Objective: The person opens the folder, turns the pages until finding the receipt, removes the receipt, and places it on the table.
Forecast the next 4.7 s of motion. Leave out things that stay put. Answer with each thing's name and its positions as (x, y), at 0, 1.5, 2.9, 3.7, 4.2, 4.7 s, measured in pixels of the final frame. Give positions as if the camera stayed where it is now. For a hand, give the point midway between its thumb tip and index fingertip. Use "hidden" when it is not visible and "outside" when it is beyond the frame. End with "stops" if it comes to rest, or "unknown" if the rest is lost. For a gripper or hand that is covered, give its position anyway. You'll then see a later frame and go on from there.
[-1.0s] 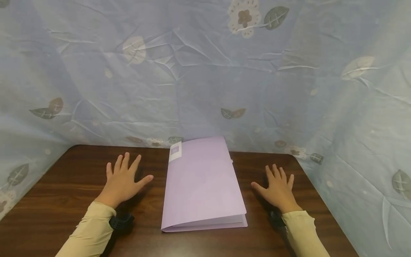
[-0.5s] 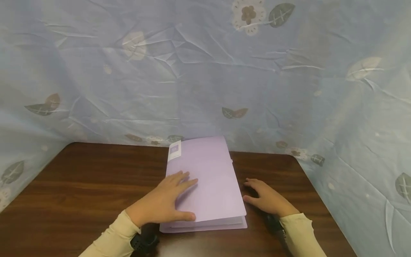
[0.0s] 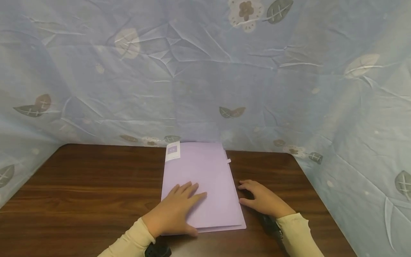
left hand: (202, 213) (220, 218) (228, 210) (232, 205) stops
right hand: (238, 193) (231, 199) (235, 202) (234, 201) (233, 194) (233, 195)

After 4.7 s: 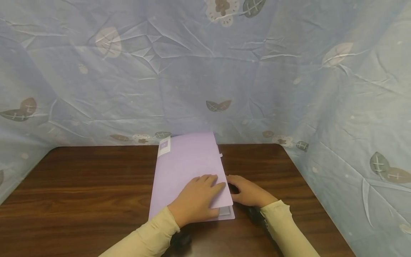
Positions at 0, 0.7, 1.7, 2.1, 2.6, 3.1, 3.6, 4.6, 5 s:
purple folder: (190, 178) (190, 179) (182, 174) (168, 177) (157, 178) (153, 177) (152, 181) (153, 184) (159, 187)
left hand: (221, 195) (203, 195) (173, 192) (155, 191) (120, 185) (117, 192) (139, 200) (147, 194) (157, 198)

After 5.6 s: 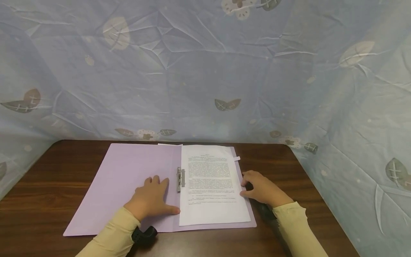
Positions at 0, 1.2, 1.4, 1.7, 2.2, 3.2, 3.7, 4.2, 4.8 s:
right hand: (242, 191) (235, 162) (228, 152) (225, 153) (226, 154) (226, 150) (227, 149) (232, 159) (235, 172)

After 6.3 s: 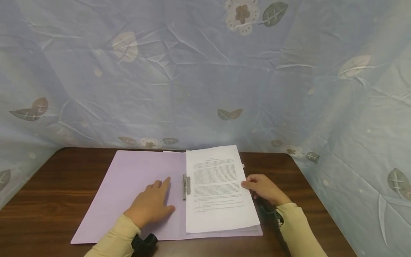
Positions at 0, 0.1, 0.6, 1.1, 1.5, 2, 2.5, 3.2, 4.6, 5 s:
purple folder: (176, 194) (178, 194) (187, 189) (190, 190) stops
white printed page: (218, 188) (220, 188) (227, 185) (231, 187) (233, 187) (234, 184) (230, 177) (203, 170) (179, 184) (179, 184)
left hand: (171, 193) (167, 192) (159, 191) (161, 192) (159, 190) (160, 190) (160, 191) (160, 191) (153, 178) (156, 182)
right hand: (242, 185) (243, 185) (250, 184) (254, 183) (256, 183) (259, 177) (248, 159) (198, 155) (156, 187) (161, 187)

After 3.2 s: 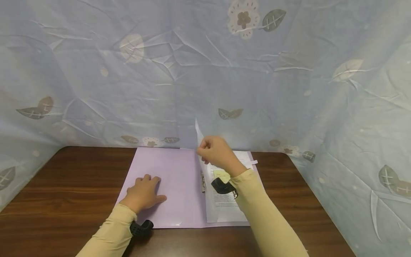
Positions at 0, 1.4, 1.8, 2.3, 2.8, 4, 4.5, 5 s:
white printed page: (204, 168) (181, 182) stops
yellow receipt: (224, 176) (224, 176) (224, 176) (224, 176) (224, 176) (239, 178) (239, 178) (239, 181)
left hand: (163, 188) (155, 176) (159, 180) (156, 173) (159, 181) (166, 186) (167, 191) (166, 190)
right hand: (200, 153) (159, 184) (164, 185) (220, 172) (252, 178) (253, 180) stops

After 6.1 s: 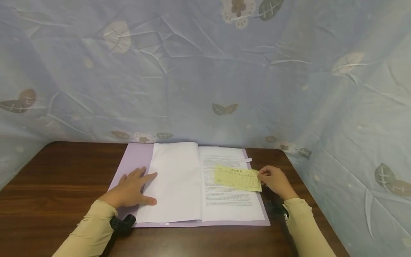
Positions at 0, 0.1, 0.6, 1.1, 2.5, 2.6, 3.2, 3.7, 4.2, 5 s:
yellow receipt: (238, 178) (244, 177) (275, 179) (279, 180) (283, 182) stops
right hand: (259, 175) (264, 173) (292, 175) (295, 175) (255, 159) (251, 158) (237, 155) (236, 158) (236, 158) (240, 154)

